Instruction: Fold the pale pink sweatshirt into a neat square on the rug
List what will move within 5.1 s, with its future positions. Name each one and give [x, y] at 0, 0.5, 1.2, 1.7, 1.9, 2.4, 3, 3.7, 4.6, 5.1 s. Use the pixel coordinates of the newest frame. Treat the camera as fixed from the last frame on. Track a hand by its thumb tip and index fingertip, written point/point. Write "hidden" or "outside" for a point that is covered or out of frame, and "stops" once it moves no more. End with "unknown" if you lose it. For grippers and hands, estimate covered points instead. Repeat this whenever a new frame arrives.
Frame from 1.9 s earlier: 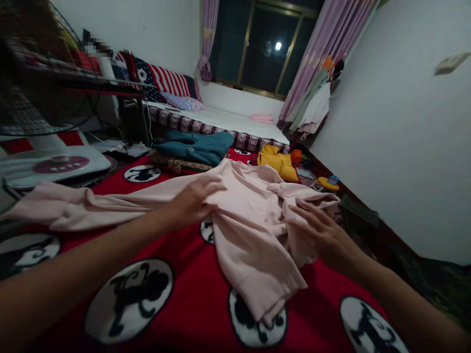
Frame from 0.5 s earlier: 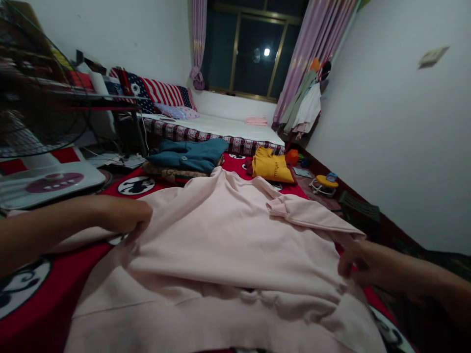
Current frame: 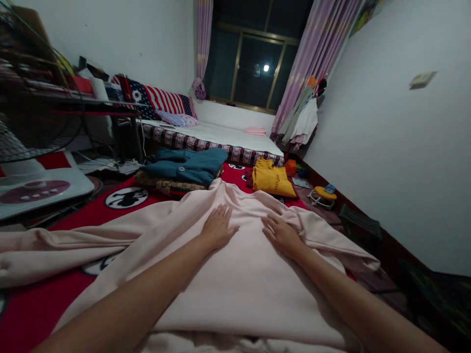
pale pink sweatshirt: [239, 270] [241, 263] [217, 260] [215, 256] [215, 256] [215, 256] [209, 254] [225, 257] [226, 268] [229, 273]
left hand: [239, 227]/[234, 210] [240, 227]/[238, 213] [195, 185]/[204, 171] [184, 188]/[198, 176] [172, 173]/[185, 171] [171, 180]/[184, 173] [154, 188]/[155, 190] [224, 193]/[224, 183] [236, 208]/[232, 197] [230, 222]/[231, 209]
right hand: [265, 229]/[261, 221] [260, 207]/[261, 200] [232, 206]/[232, 197] unknown

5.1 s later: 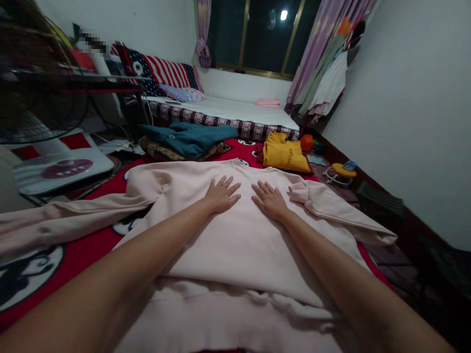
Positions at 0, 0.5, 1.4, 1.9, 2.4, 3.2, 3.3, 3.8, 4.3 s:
pale pink sweatshirt: [239, 240] [239, 233] [243, 225] [239, 230] [240, 224] [239, 213] [240, 213] [240, 213] [236, 219]
left hand: [240, 196]/[240, 184] [211, 184]/[216, 177] [201, 155]/[204, 153] [229, 197]/[231, 179] [233, 196]/[233, 185] [227, 159]/[228, 152] [229, 156]/[229, 152] [245, 177]/[242, 168] [241, 192]/[235, 180]
right hand: [253, 198]/[252, 186] [283, 188]/[280, 189] [300, 169]/[300, 169] [271, 204]/[267, 187] [262, 198]/[262, 188] [270, 166]/[275, 160] [276, 162]/[278, 159] [248, 175]/[252, 168] [249, 187]/[255, 179]

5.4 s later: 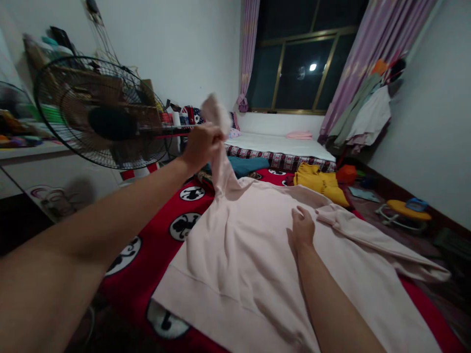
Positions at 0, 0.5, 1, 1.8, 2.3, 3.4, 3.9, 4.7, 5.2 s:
pale pink sweatshirt: [269, 245] [287, 253] [284, 248] [272, 254] [273, 250] [293, 235] [284, 234] [288, 247] [294, 251]
left hand: [218, 143]/[221, 142] [268, 235]/[271, 214] [268, 235]/[269, 220] [202, 249]/[201, 231] [200, 246]/[205, 243] [279, 251]/[277, 233] [277, 250]/[271, 221] [272, 239]/[261, 220] [260, 236]/[261, 221]

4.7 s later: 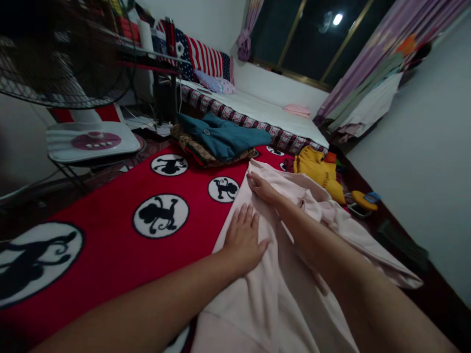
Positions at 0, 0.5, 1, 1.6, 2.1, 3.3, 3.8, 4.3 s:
pale pink sweatshirt: [283, 245] [296, 258] [303, 250] [291, 243] [280, 240] [296, 254] [297, 256] [313, 261]
left hand: [271, 238]/[258, 212] [257, 232]/[257, 213] [250, 251]/[253, 256] [250, 190]/[252, 183] [248, 189]/[248, 181] [272, 264]/[275, 254] [268, 248]/[272, 228] unknown
right hand: [250, 185]/[244, 173] [260, 284]/[254, 247] [275, 322]/[251, 300] [270, 210]/[258, 203] [259, 172]/[260, 166] [313, 265]/[309, 246] unknown

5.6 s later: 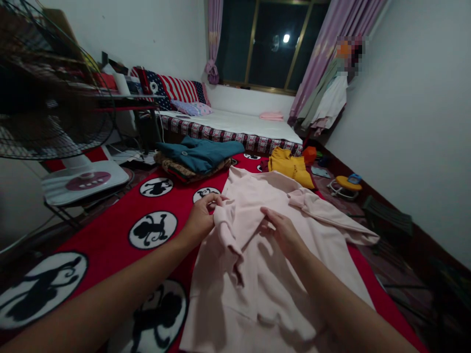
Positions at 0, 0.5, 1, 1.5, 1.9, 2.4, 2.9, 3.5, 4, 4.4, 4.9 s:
pale pink sweatshirt: [272, 240] [273, 237] [276, 229] [276, 229] [276, 225] [274, 226] [269, 223] [263, 218] [263, 217] [261, 218] [262, 213]
left hand: [228, 214]/[221, 210] [202, 251]/[213, 260] [242, 171]/[239, 167] [242, 171]/[242, 167] [243, 171]/[248, 166] [247, 168]/[246, 167] [250, 193]/[251, 183] [239, 191]/[241, 180] [241, 190]/[236, 175] [239, 188]/[237, 176] [238, 187]/[237, 181]
right hand: [265, 209]/[260, 209] [267, 220]/[267, 209] [267, 220]/[266, 211] [268, 221]/[268, 210] [263, 219]/[261, 207] [265, 218]/[266, 206] [254, 225]/[255, 208] [240, 169]/[242, 165] [237, 168]/[241, 170] [239, 163]/[237, 164] [247, 174]/[240, 174]

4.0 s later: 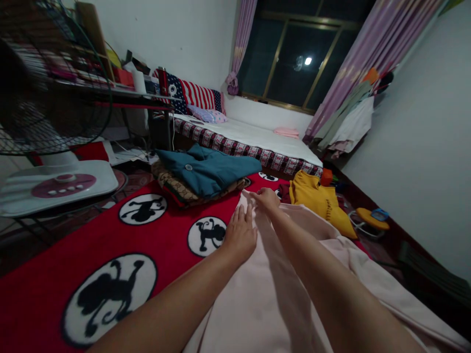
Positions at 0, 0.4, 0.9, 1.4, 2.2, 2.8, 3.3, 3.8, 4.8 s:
pale pink sweatshirt: [283, 275] [281, 276] [282, 270] [282, 270] [283, 269] [284, 276] [298, 325] [316, 343] [299, 313]
left hand: [255, 227]/[250, 205] [253, 225]/[251, 206] [251, 222]/[251, 213] [260, 226]/[263, 225] [246, 224]/[249, 218] [245, 224]/[247, 219] [247, 218]/[247, 214] [241, 230]/[243, 218] [264, 211]/[267, 209]
right hand: [252, 193]/[256, 196] [255, 187]/[251, 186] [264, 203]/[254, 202] [270, 202]/[254, 210] [250, 192]/[256, 195] [258, 199]/[258, 199] [258, 243]/[255, 229] outside unknown

